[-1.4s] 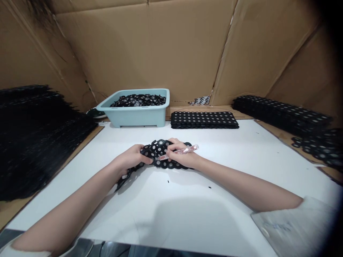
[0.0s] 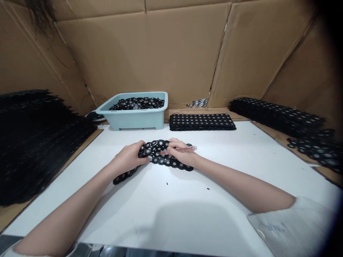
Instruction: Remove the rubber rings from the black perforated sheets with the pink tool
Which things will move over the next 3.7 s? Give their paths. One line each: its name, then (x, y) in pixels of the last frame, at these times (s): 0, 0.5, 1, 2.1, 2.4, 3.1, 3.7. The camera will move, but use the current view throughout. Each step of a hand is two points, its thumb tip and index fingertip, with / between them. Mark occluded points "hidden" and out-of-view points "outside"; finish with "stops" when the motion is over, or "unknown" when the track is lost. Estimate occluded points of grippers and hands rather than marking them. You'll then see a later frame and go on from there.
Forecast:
black perforated sheet: (154, 153) (157, 158) (155, 156) (154, 162) (154, 165) stops
pink tool: (178, 150) (183, 145) (182, 144) (180, 148) (178, 151) (175, 156) (177, 153)
left hand: (150, 158)/(146, 151) (151, 160)/(155, 154) (155, 149)/(156, 152) (151, 148)/(151, 155) (155, 153)/(156, 152) (156, 157)/(154, 157) (155, 162)/(152, 163)
right hand: (169, 148)/(172, 155) (173, 141)/(169, 147) (174, 141)/(170, 147) (172, 143)/(165, 150) (169, 146)/(166, 154) (164, 151)/(168, 159) (169, 151)/(174, 159)

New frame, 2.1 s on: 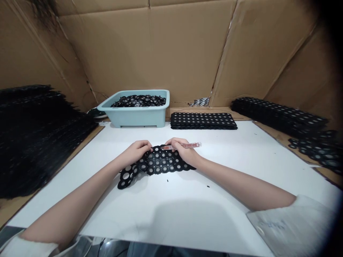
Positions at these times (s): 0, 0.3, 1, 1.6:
pink tool: (182, 146) (180, 149) (177, 155) (179, 152)
left hand: (152, 146)/(152, 153) (157, 151)/(157, 150) (158, 154)/(155, 155) (156, 160)/(154, 160)
right hand: (173, 142)/(167, 148) (170, 145)/(167, 152) (165, 149)/(169, 157) (170, 150)/(175, 158)

